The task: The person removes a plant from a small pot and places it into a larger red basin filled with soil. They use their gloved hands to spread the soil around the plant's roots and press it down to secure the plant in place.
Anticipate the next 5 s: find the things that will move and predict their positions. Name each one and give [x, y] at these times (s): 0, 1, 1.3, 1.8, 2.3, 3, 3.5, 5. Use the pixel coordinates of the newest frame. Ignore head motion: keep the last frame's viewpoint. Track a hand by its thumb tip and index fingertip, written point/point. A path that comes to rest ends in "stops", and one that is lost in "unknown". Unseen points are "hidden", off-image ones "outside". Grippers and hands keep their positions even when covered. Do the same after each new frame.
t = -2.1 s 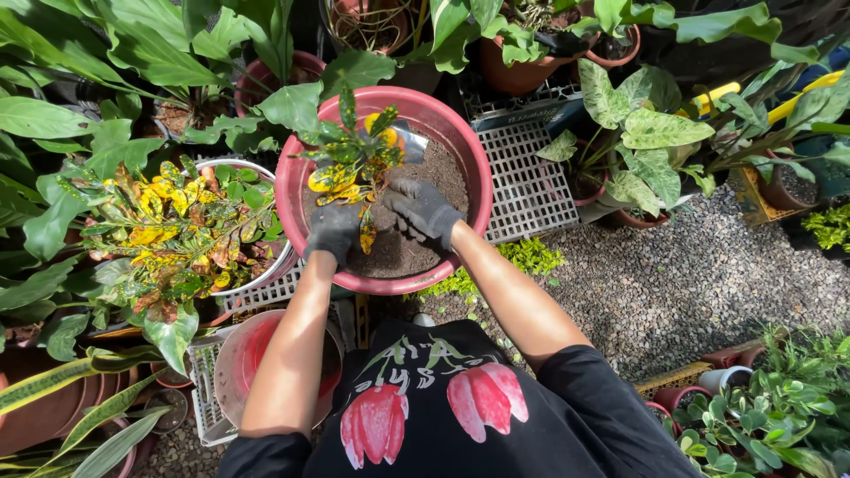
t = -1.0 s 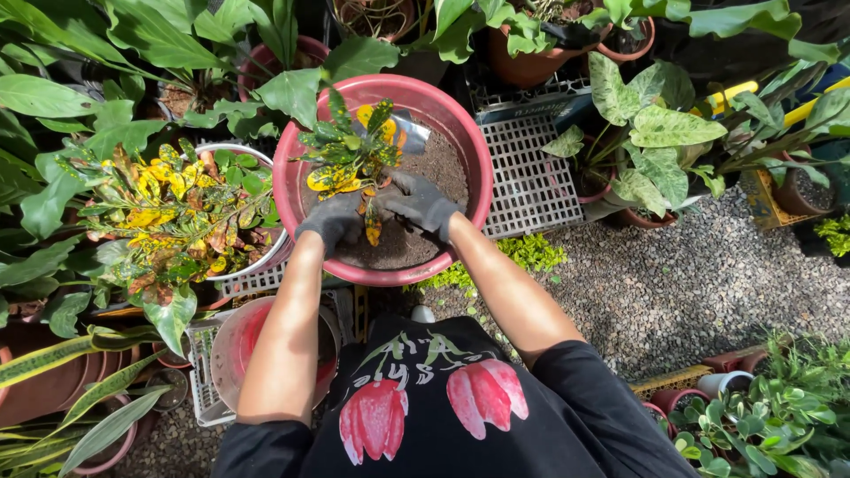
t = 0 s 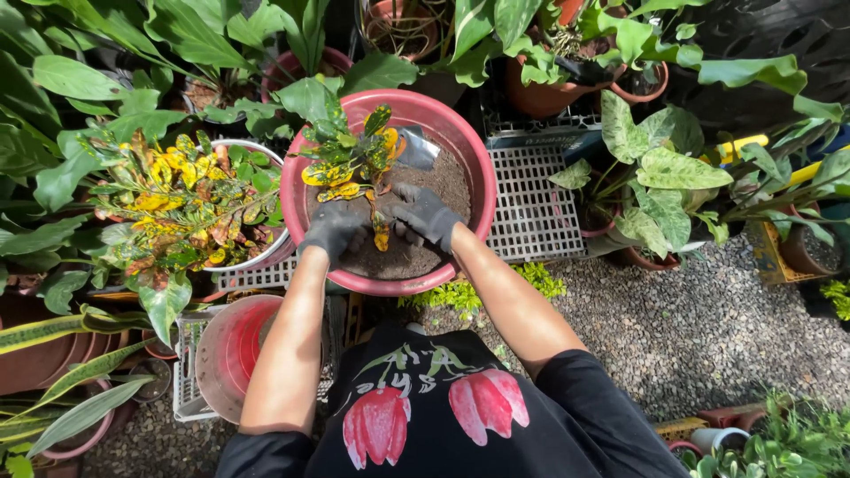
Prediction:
small yellow-green croton plant in a black nursery bag: [359, 170] [380, 169] [372, 163] [367, 169] [468, 184] [469, 184] [530, 188] [559, 158]
left hand: [365, 215]/[365, 220] [370, 226]/[373, 221] [366, 227]/[368, 222] [359, 213]/[360, 215] [453, 207]/[456, 197] [446, 222]/[451, 213] [493, 208]/[503, 185] [366, 220]/[374, 207]
right hand: [389, 206]/[379, 194] [410, 213]/[410, 185] [408, 213]/[406, 189] [395, 197]/[382, 178] [490, 194]/[479, 185] [479, 204]/[480, 191] [527, 217]/[520, 214] [422, 219]/[425, 203]

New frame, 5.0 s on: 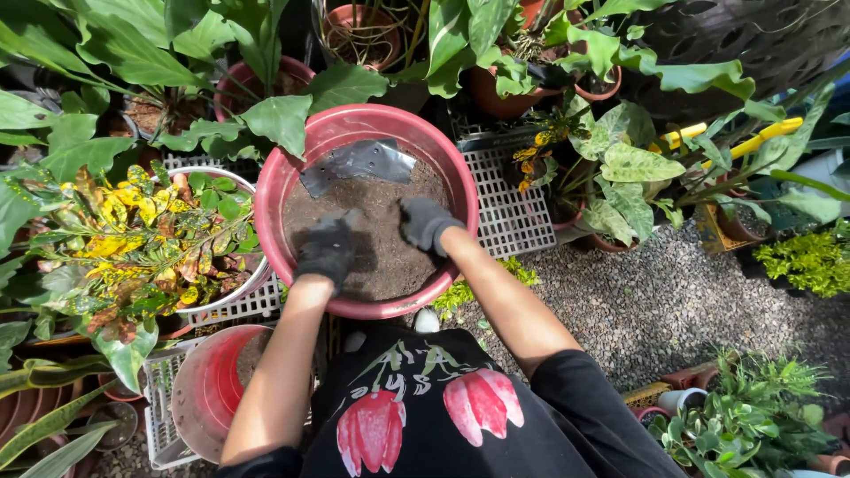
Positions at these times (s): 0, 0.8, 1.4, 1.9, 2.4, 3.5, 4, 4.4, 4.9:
black plastic nursery bag: [361, 163] [357, 148] [405, 155] [395, 206] [373, 235] [395, 259] [389, 252] [391, 261] [408, 249]
left hand: [349, 232]/[356, 218] [332, 229]/[329, 238] [394, 200]/[367, 171] [360, 188]/[334, 166] [365, 210]/[371, 196] [373, 226]/[372, 207] [367, 203]/[374, 193] [376, 229]/[370, 202] [380, 216]/[382, 188]
right hand: [405, 226]/[405, 209] [392, 145]/[392, 145] [395, 161]/[387, 157] [385, 191]/[384, 188] [392, 179]/[396, 172] [406, 205]/[400, 195] [402, 205]/[393, 206] [392, 187]/[377, 189] [400, 185]/[394, 180]

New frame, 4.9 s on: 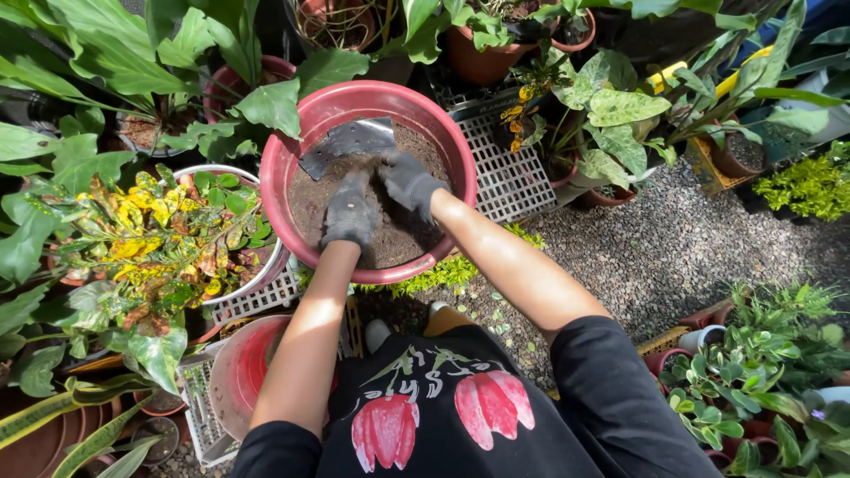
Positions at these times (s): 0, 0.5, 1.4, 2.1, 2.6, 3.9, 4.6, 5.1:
black plastic nursery bag: [372, 202] [376, 196] [361, 201] [370, 193] [359, 203] [357, 199] [362, 204] [355, 211]
left hand: [367, 201]/[365, 173] [367, 200]/[365, 186] [355, 211]/[344, 191] [346, 197]/[346, 191] [342, 205]/[347, 180] [331, 214]/[333, 202] [357, 205]/[340, 176] [358, 209]/[347, 199]
right hand: [381, 167]/[375, 163] [420, 243]/[395, 205] [395, 185]/[380, 183] [394, 225]/[386, 205] [371, 181]/[368, 181] [386, 189]/[378, 184] [392, 198]/[388, 191] [341, 172]/[339, 161]

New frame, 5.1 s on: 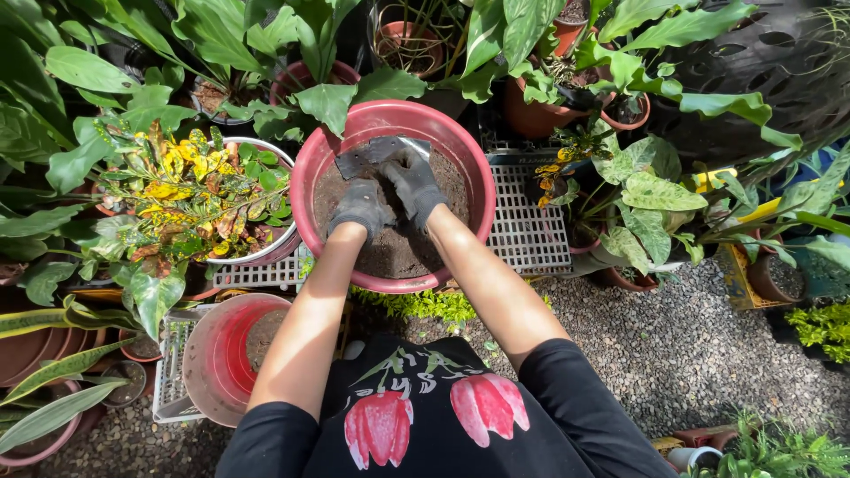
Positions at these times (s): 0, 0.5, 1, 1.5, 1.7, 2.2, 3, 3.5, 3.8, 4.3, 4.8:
black plastic nursery bag: [386, 206] [393, 208] [396, 200] [395, 198] [397, 197] [395, 203] [395, 195] [393, 192] [394, 193] [398, 188] [401, 199]
left hand: [390, 205]/[382, 194] [379, 206]/[375, 193] [375, 195]/[378, 187] [378, 199]/[370, 190] [383, 201]/[372, 193] [396, 211]/[386, 196] [356, 179]/[361, 162] [374, 190]/[377, 173] [384, 187]/[380, 175] [436, 260]/[418, 202] [394, 192]/[393, 178]
right hand: [385, 166]/[387, 156] [412, 195]/[411, 188] [367, 256]/[365, 244] [431, 262]/[418, 218] [423, 238]/[418, 227] [397, 167]/[402, 154] [352, 236]/[352, 235] [431, 266]/[414, 253] [434, 259]/[422, 225] [438, 236]/[429, 221] [420, 154]/[426, 143]

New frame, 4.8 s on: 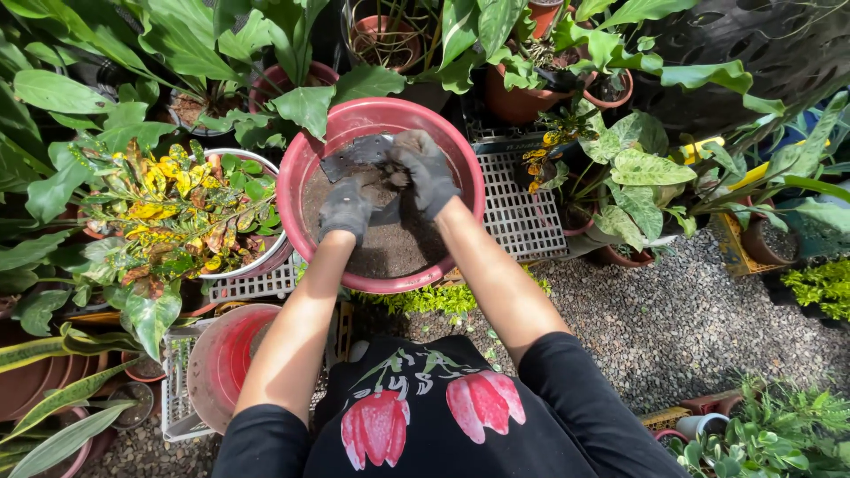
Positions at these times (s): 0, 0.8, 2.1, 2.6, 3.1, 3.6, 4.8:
left hand: [374, 193]/[373, 178] [369, 207]/[367, 205] [376, 196]/[365, 199] [372, 198]/[362, 198] [376, 185]/[360, 196] [381, 190]/[369, 190] [357, 221]/[360, 202]
right hand: [396, 153]/[401, 141] [392, 199]/[393, 194] [409, 210]/[403, 203] [394, 196]/[402, 197] [396, 182]/[395, 183] [395, 191]/[394, 186] [395, 169]/[392, 158]

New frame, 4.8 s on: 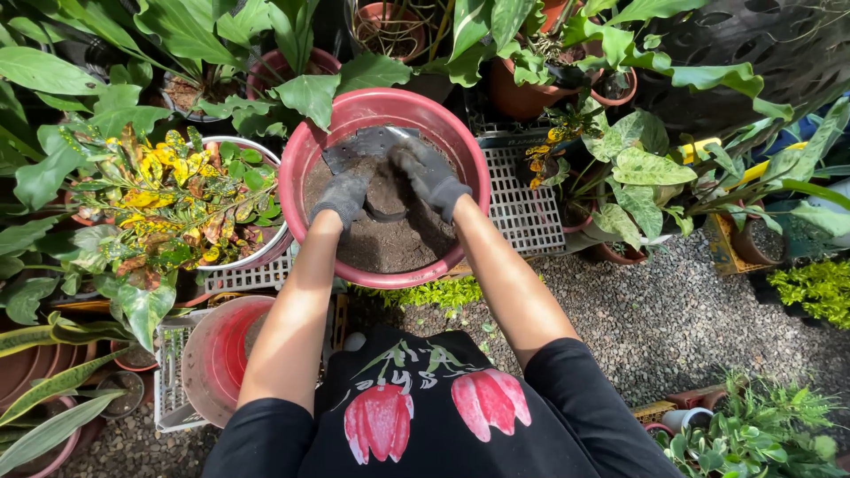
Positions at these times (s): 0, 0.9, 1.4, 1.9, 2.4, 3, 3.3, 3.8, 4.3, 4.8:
black plastic nursery bag: [386, 198] [380, 202] [356, 199] [349, 194] [374, 199] stops
croton cutting with yellow and brown leaves: hidden hidden hidden [176, 187] [228, 131] [421, 86] [346, 91] [303, 112] [287, 134] [288, 121]
left hand: [356, 208]/[359, 189] [378, 191]/[360, 174] [266, 177]/[265, 176] [209, 192]/[209, 190] [301, 143]/[303, 133] [396, 161]/[397, 137] [390, 165]/[380, 150] [340, 153]/[344, 141] [317, 165]/[331, 147] [351, 169]/[346, 155]
right hand: [398, 156]/[394, 145] [400, 183]/[397, 175] [366, 178]/[367, 157] [366, 187]/[365, 169] [355, 173]/[348, 152] [419, 176]/[421, 164] [408, 183]/[409, 162] [393, 183]/[397, 159] [426, 154]/[423, 151] [399, 177]/[397, 170]

